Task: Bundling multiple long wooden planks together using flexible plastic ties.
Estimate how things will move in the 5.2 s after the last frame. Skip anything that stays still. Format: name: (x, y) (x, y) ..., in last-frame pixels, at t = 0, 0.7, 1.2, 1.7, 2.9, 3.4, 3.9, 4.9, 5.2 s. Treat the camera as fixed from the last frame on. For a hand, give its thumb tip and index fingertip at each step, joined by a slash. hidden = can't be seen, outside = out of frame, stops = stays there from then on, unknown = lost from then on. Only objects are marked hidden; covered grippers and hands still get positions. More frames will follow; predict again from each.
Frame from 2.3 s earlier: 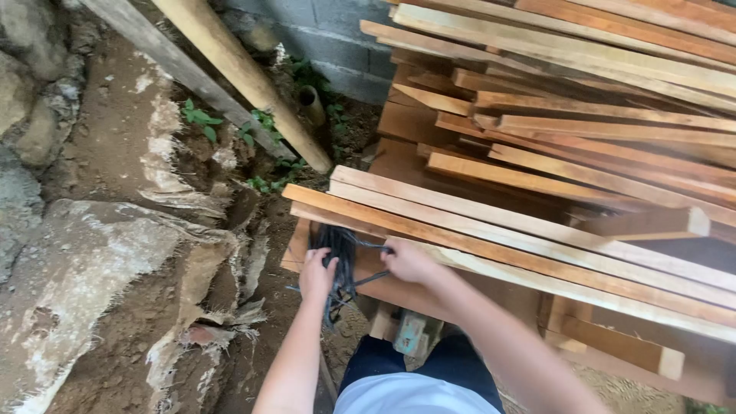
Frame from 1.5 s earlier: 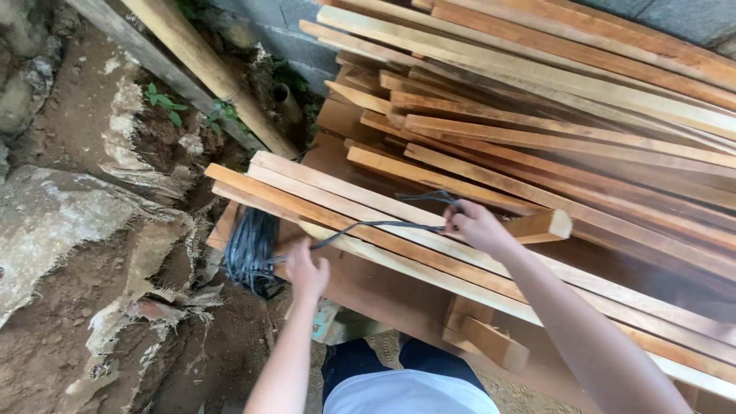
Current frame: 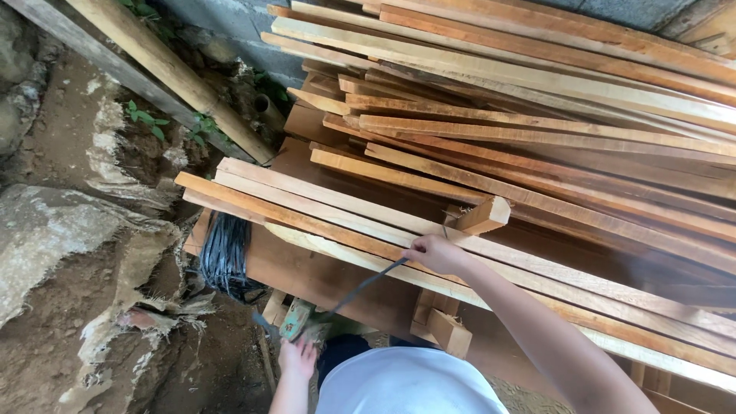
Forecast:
black plastic tie strip: (359, 289) (371, 290) (363, 291) (362, 306) (369, 295) (413, 196) (403, 218) (394, 216) (390, 238)
left hand: (281, 340)/(294, 337) (345, 299)/(351, 302) (360, 286)/(365, 285) (354, 277)/(359, 275) (368, 274)/(374, 276) (373, 284)/(372, 287) (413, 223)/(395, 204) (395, 219)/(385, 203) (394, 226)/(404, 215)
right hand: (404, 253)/(416, 265) (406, 268)/(402, 268) (398, 252)/(395, 248) (403, 209)/(405, 207) (387, 180)/(391, 202) (426, 181)/(420, 185) (416, 208)/(410, 213) (403, 211)/(403, 210) (400, 220)/(394, 215)

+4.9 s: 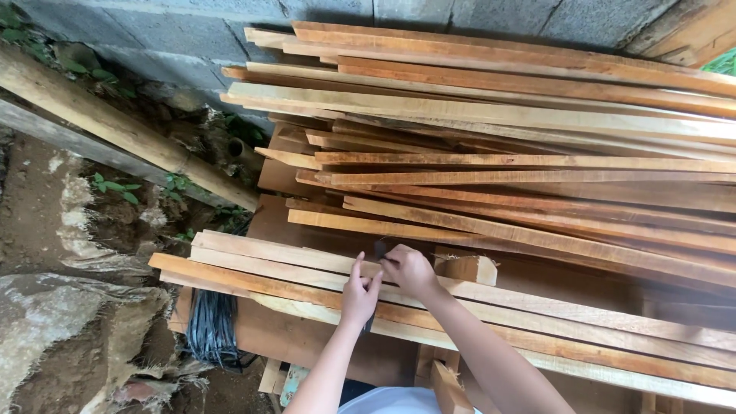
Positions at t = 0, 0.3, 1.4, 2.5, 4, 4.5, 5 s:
black plastic tie strip: (377, 270) (375, 295) (395, 243) (368, 284) (379, 280) (376, 281) (376, 273)
left hand: (378, 275)/(366, 256) (379, 278)/(387, 264) (359, 346)/(352, 337) (373, 275)/(378, 287) (386, 299)/(352, 278) (391, 299)/(359, 272) (382, 289)/(356, 272)
right hand: (385, 264)/(385, 261) (383, 277)/(376, 273) (396, 244)/(395, 245) (379, 288)/(380, 282) (384, 273)/(384, 280) (379, 269)/(392, 283) (378, 268)/(391, 283)

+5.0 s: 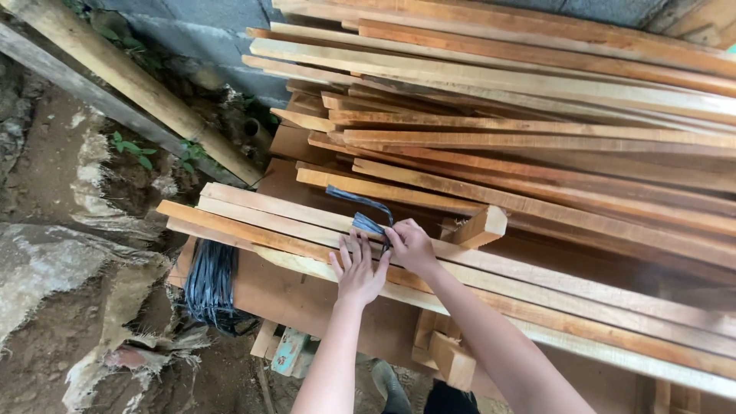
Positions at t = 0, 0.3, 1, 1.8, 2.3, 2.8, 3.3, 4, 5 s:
black plastic tie strip: (383, 236) (382, 231) (376, 228) (381, 228) (394, 225) (394, 228) (392, 233) (405, 214) (390, 216)
left hand: (388, 249)/(363, 235) (387, 249)/(363, 236) (386, 251)/(362, 241) (395, 235)/(391, 244) (394, 227)/(388, 220) (410, 198)/(406, 204) (366, 217)/(367, 216) (400, 218)/(404, 228) (376, 254)/(384, 256)
right hand: (386, 230)/(398, 246) (387, 231)/(399, 246) (388, 233)/(391, 239) (393, 231)/(388, 235) (389, 234)/(383, 223) (396, 224)/(392, 225) (397, 221)/(393, 226) (397, 220)/(396, 227) (413, 202)/(414, 186)

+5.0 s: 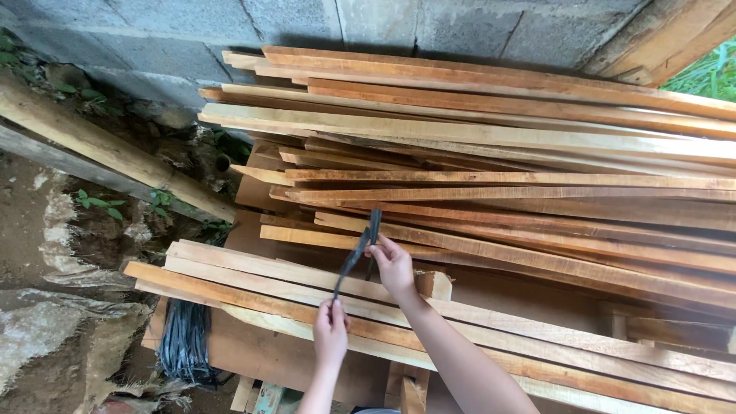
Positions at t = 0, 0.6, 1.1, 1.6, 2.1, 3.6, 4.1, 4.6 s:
black plastic tie strip: (351, 265) (340, 276) (332, 283) (360, 246) (358, 283) (366, 300) (364, 299) (362, 306)
left hand: (339, 304)/(348, 304) (349, 279)/(354, 266) (338, 282)/(355, 288) (350, 346)/(360, 355) (368, 286)/(371, 262) (366, 285)/(362, 280) stops
right hand: (373, 250)/(373, 233) (341, 270)/(333, 264) (357, 278)/(352, 276) (373, 262)/(370, 262) (365, 283)/(356, 280) (368, 274)/(367, 282) (369, 282)/(371, 278) (376, 290)/(372, 295)

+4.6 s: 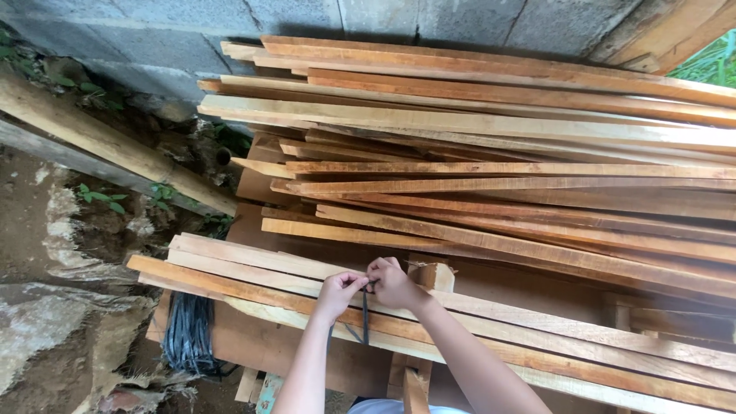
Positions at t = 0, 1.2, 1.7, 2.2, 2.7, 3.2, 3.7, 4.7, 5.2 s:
black plastic tie strip: (365, 302) (370, 290) (375, 296) (371, 308) (378, 286) (376, 288) (373, 317) (371, 321) (372, 312)
left hand: (367, 281)/(366, 281) (365, 292)/(369, 309) (363, 273)/(362, 290) (371, 290)/(374, 295) (378, 289)/(378, 299) (374, 287)/(378, 296) (378, 285)/(381, 305) (378, 283)/(385, 294) (376, 287)/(382, 296)
right hand: (378, 286)/(374, 291) (376, 254)/(371, 264) (380, 250)/(374, 262) (371, 261)/(368, 269) (381, 261)/(385, 271) (381, 260)/(383, 271) (375, 268)/(379, 274) (372, 264)/(379, 275) (372, 267)/(369, 279)

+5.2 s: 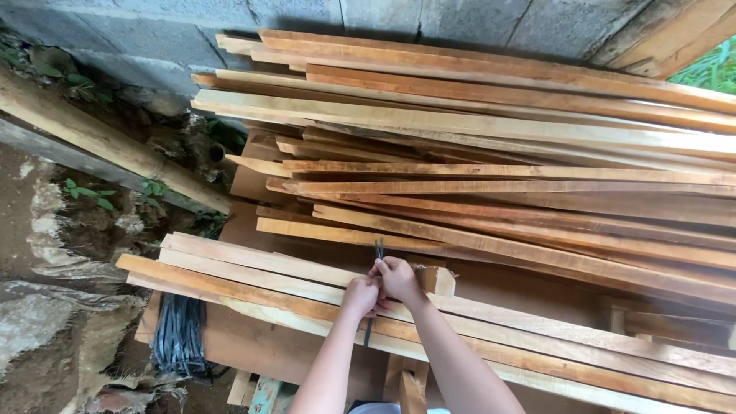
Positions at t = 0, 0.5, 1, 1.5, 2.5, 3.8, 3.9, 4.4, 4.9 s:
black plastic tie strip: (374, 308) (370, 314) (374, 301) (377, 290) (377, 299) (372, 302) (372, 302) (372, 302) (371, 290)
left hand: (378, 283)/(384, 292) (377, 280)/(380, 298) (381, 282)/(388, 298) (380, 283)/(389, 298) (375, 294)/(374, 311) (379, 284)/(379, 298) (379, 285)/(379, 300) (372, 282)/(375, 294) (361, 223)/(363, 240)
right hand: (375, 263)/(371, 276) (374, 257)/(369, 266) (380, 257)/(371, 263) (385, 259)/(384, 266) (381, 270)/(374, 279) (372, 259)/(371, 258) (373, 258)/(370, 260) (369, 257)/(370, 256) (365, 266)/(360, 269)

